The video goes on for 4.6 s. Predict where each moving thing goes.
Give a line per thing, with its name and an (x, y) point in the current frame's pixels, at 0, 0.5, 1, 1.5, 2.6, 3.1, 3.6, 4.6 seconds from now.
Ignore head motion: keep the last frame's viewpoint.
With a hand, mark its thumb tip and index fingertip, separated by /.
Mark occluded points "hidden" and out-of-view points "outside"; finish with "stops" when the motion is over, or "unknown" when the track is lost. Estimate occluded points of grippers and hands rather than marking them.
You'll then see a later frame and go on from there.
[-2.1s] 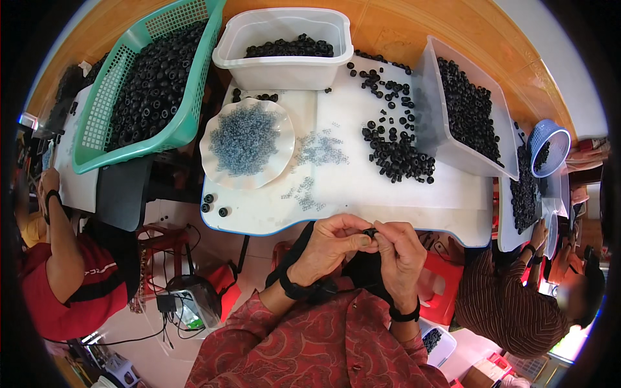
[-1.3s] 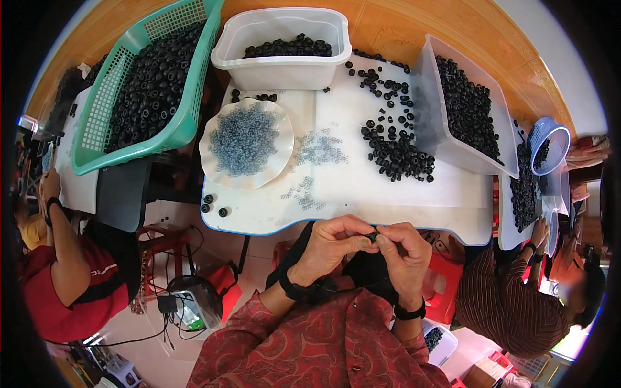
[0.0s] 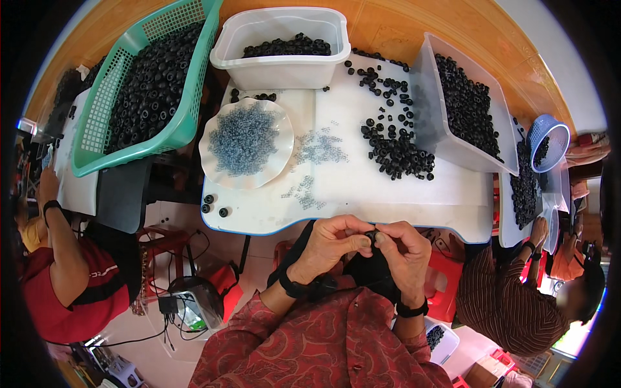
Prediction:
left hand: (366, 239)/(371, 229) (366, 237)/(369, 228) (368, 237)/(371, 226) (370, 237)/(371, 227) (368, 240)/(373, 229) (368, 239)/(371, 220) (367, 243)/(369, 218) (364, 259)/(376, 223)
right hand: (382, 236)/(380, 228) (376, 241)/(378, 224) (367, 240)/(376, 220) (371, 237)/(377, 225) (370, 239)/(376, 220) (369, 237)/(373, 223) (366, 239)/(371, 225) (366, 243)/(371, 227)

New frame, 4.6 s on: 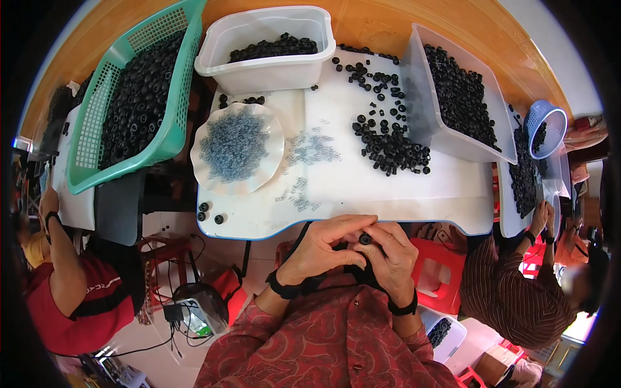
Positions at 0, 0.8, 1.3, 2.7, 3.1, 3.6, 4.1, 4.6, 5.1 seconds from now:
left hand: (362, 259)/(372, 221) (366, 248)/(371, 216) (361, 234)/(367, 226) (361, 236)/(365, 226) (358, 241)/(362, 230) (359, 236)/(361, 227) (360, 235)/(361, 229) (359, 239)/(361, 233) (366, 254)/(371, 224)
right hand: (363, 242)/(367, 226) (364, 238)/(370, 223) (363, 238)/(369, 222) (375, 232)/(374, 223) (374, 233)/(373, 225) (369, 239)/(370, 218) (360, 240)/(369, 220) (363, 241)/(368, 225) (368, 240)/(376, 224)

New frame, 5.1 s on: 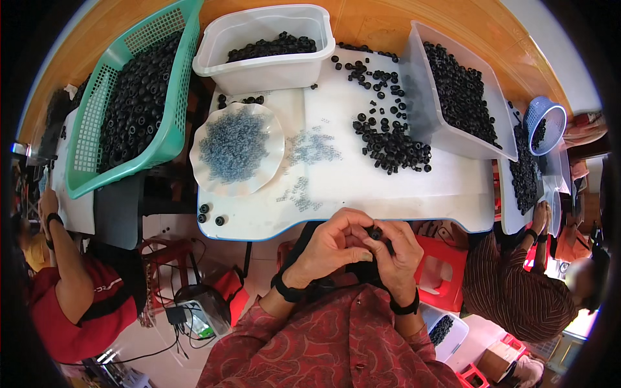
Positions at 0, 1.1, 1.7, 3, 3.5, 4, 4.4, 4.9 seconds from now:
small black plastic wheel: (376, 233) (371, 241) (373, 237) (371, 228) (323, 131) hidden hidden hidden
left hand: (369, 253)/(373, 223) (369, 258)/(376, 231) (366, 249)/(373, 219) (359, 228)/(364, 221) (315, 117)/(325, 122) (272, 75)/(282, 74) (298, 177)/(299, 174) (313, 171)/(316, 159)
right hand: (370, 239)/(378, 222) (370, 245)/(372, 231) (373, 242)/(377, 223) (364, 241)/(378, 219) (369, 221)/(378, 206) stops

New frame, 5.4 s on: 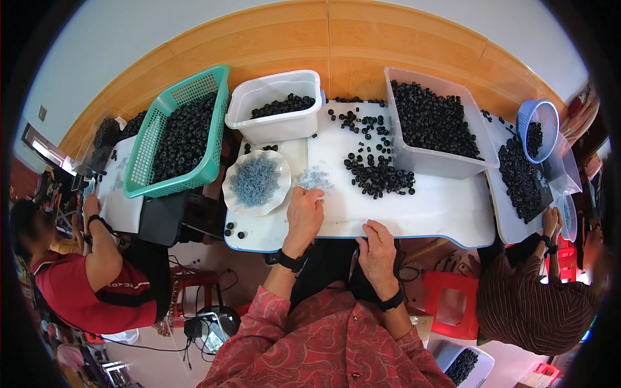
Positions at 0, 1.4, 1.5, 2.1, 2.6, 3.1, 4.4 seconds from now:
tiny translucent blue ring: hidden hidden hidden (328, 196) (339, 203) (360, 226) (373, 221)
left hand: (318, 201)/(322, 191) (329, 197)/(329, 193) (329, 197)/(329, 193) (327, 196)/(327, 193) (335, 203)/(337, 201) (352, 220)/(357, 219) (353, 185)/(358, 177)
right hand: (363, 239)/(366, 227) (363, 240)/(366, 228) (363, 240)/(366, 228) (364, 240)/(366, 228) (364, 241)/(366, 229) (369, 232)/(369, 223) (376, 226)/(377, 221)

